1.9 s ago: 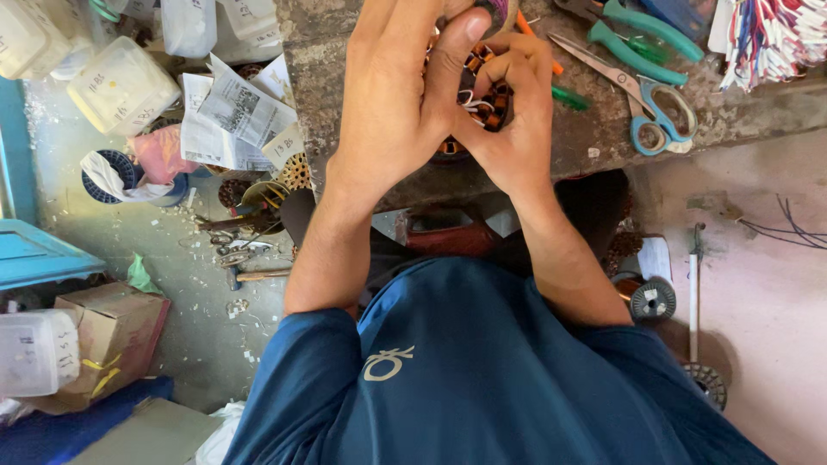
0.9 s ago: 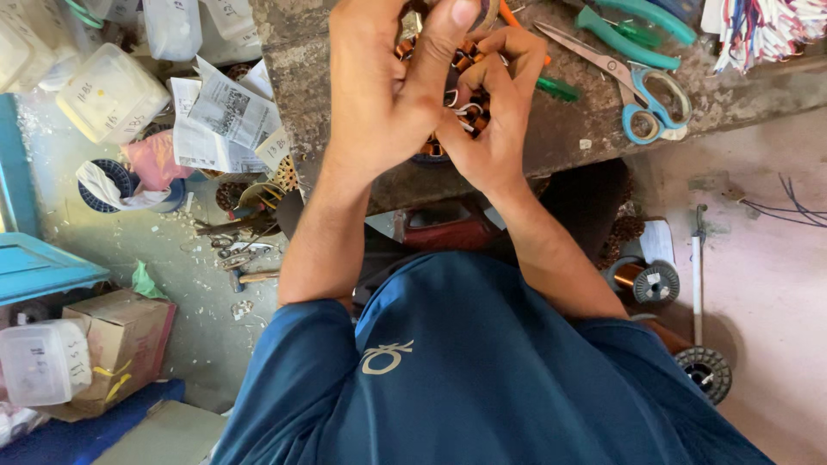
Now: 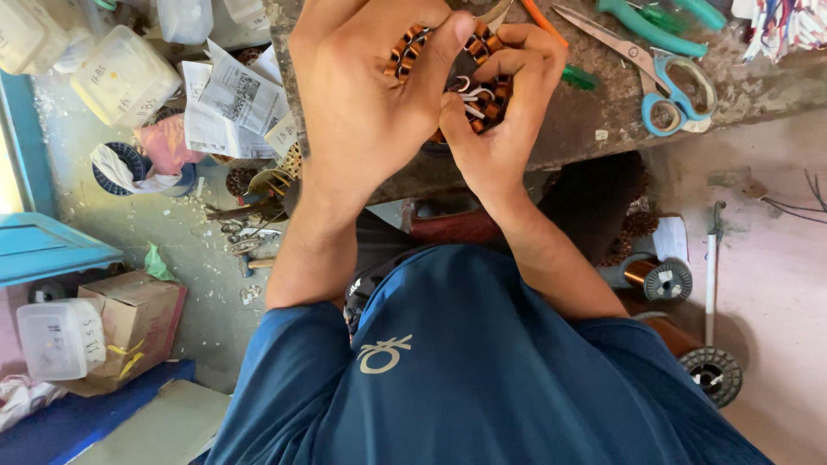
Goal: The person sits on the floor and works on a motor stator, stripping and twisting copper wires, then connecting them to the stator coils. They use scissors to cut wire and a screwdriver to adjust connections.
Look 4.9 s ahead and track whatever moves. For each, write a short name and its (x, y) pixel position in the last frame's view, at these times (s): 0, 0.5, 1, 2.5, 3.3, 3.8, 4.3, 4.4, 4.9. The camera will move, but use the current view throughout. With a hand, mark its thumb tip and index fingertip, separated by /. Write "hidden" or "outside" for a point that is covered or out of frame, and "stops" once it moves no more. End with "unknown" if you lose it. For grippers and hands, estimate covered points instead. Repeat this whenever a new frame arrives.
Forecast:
left hand: (462, 21)/(436, 30) outside outside/(459, 16) outside outside/(427, 6) (438, 1)/(428, 16) outside/(414, 32) outside/(416, 28) (436, 7)/(421, 10)
right hand: (450, 94)/(482, 81) (444, 85)/(476, 72) (461, 81)/(483, 78) (464, 94)/(471, 75) (460, 89)/(464, 74) (470, 90)/(471, 79) (444, 121)/(458, 81) (448, 120)/(462, 82) (452, 120)/(451, 82)

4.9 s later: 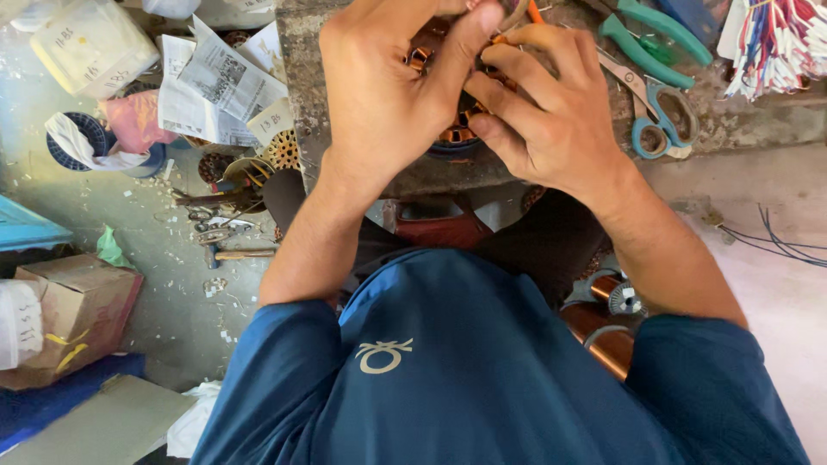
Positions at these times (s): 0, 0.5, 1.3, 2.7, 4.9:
copper-wound motor stator with lead wires: (463, 88) (458, 86) (449, 89) (453, 71) (431, 92)
left hand: (489, 4)/(472, 5) outside/(438, 5) (485, 1)/outside (500, 5)/outside (467, 39)/(468, 64)
right hand: (470, 121)/(473, 83) (472, 124)/(471, 82) (487, 108)/(495, 79) (539, 24)/(543, 1) outside

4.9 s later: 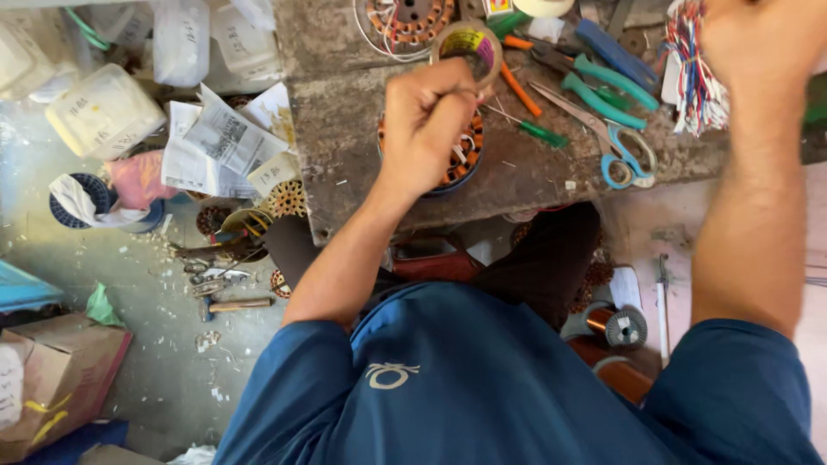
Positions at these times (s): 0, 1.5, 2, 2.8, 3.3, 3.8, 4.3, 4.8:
left hand: (462, 96)/(464, 115) (445, 80)/(442, 67) (436, 87)/(431, 76) (435, 85)/(429, 74) (432, 88)/(425, 79) (448, 100)/(445, 89) (428, 128)/(427, 115) (440, 160)/(434, 129)
right hand: outside/(723, 1) (489, 85)/(497, 81) (499, 77)/(509, 84) (495, 77)/(507, 82) (494, 83)/(504, 88) (493, 104)/(504, 108) (532, 147)/(539, 141) (514, 185)/(518, 179)

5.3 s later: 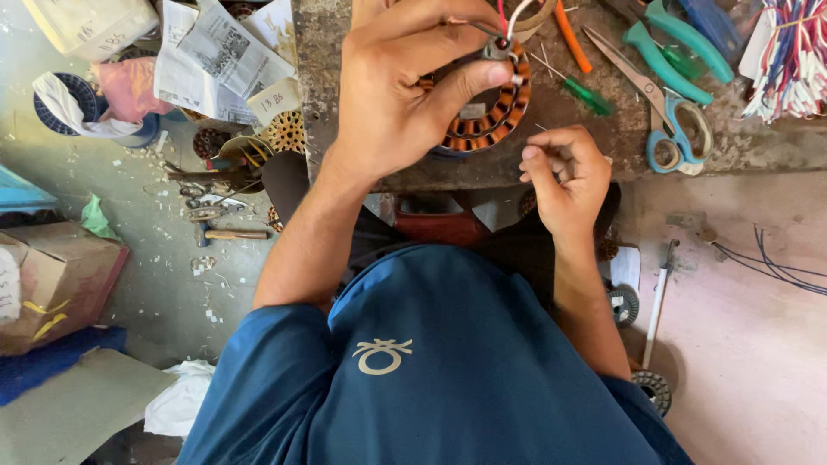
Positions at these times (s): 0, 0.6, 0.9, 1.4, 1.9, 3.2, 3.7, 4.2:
copper-wound motor stator with lead wires: (468, 90) (455, 77) (460, 74) (464, 89) (436, 298) (497, 66) stops
left hand: (503, 75)/(486, 45) (351, 56)/(346, 56) (419, 116)/(383, 85) (503, 149)/(488, 109) (444, 342)/(443, 311) (489, 141)/(498, 103) (487, 144)/(499, 103) (486, 143)/(498, 91)
right hand: (527, 148)/(535, 144) (475, 102)/(480, 92) (490, 97)/(505, 90) (653, 93)/(659, 98) outside outside outside outside

